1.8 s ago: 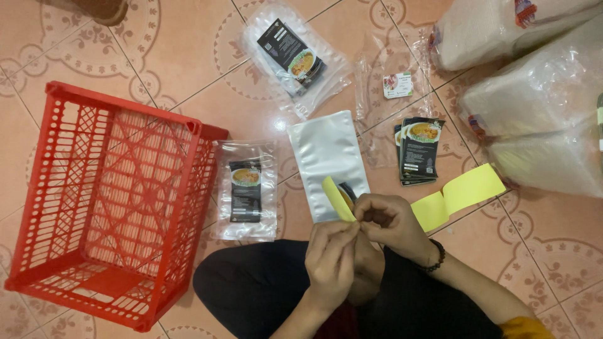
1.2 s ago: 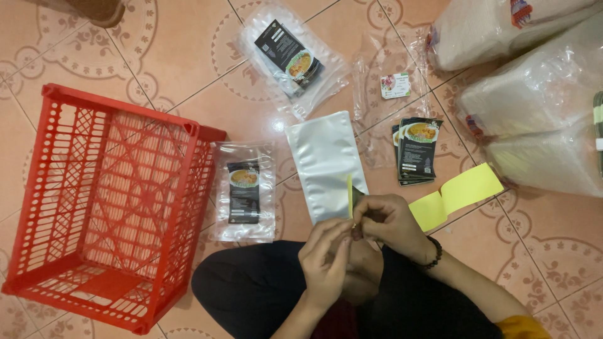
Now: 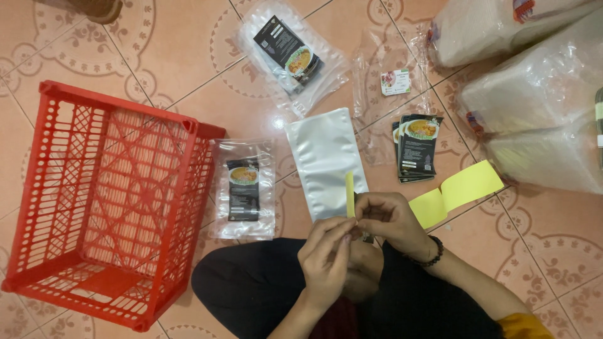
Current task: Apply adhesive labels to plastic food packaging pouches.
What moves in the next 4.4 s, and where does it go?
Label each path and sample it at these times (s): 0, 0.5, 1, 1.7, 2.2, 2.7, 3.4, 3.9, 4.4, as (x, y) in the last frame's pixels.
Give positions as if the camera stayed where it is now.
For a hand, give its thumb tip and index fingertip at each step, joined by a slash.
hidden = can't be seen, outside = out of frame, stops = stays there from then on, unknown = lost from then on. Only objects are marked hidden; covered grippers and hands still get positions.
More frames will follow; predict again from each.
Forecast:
black food label with soup picture: (358, 199) (359, 200) (361, 198) (363, 198) (364, 198) (367, 197) (341, 210) (359, 210) hidden
yellow backing paper: (350, 194) (352, 196) (351, 200) (350, 203) (350, 202) (349, 204) (331, 212) (333, 213) (384, 210)
left hand: (347, 232)/(353, 218) (348, 235)/(350, 221) (347, 233)/(347, 228) (350, 238)/(345, 229) (347, 237)/(342, 228) (345, 236)/(342, 230) (342, 233)/(338, 219) (328, 227)/(317, 213) (378, 216)/(380, 213)
right hand: (357, 223)/(357, 222) (359, 229)/(357, 225) (355, 237)/(354, 232) (354, 235)/(354, 232) (351, 232)/(350, 230) (355, 237)/(353, 233) (352, 231)/(346, 220) (378, 207)/(375, 204) unknown

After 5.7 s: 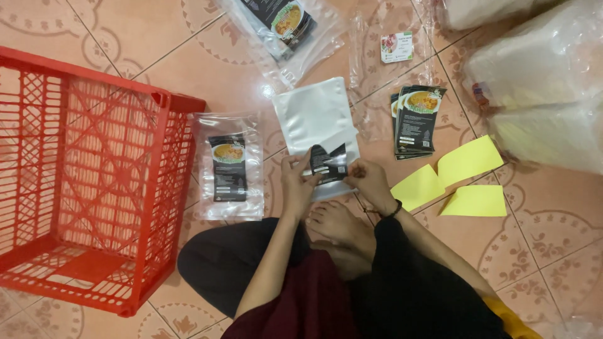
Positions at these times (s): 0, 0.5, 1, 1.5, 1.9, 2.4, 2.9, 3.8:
black food label with soup picture: (329, 163) (331, 159) (323, 154) (326, 153) (326, 158) (325, 158) (321, 161) (318, 152)
left hand: (322, 177)/(313, 148) (322, 176)/(317, 151) (316, 176)/(290, 140) (321, 181)/(317, 169) (317, 182)/(315, 170) (317, 182)/(315, 170) (317, 183)/(310, 165) (304, 167)/(288, 165)
right hand: (345, 179)/(348, 175) (341, 179)/(348, 177) (340, 175)/(347, 175) (341, 177)/(350, 175) (339, 178)/(347, 176) (337, 178)/(347, 176) (335, 171)/(325, 151) (357, 161)/(361, 150)

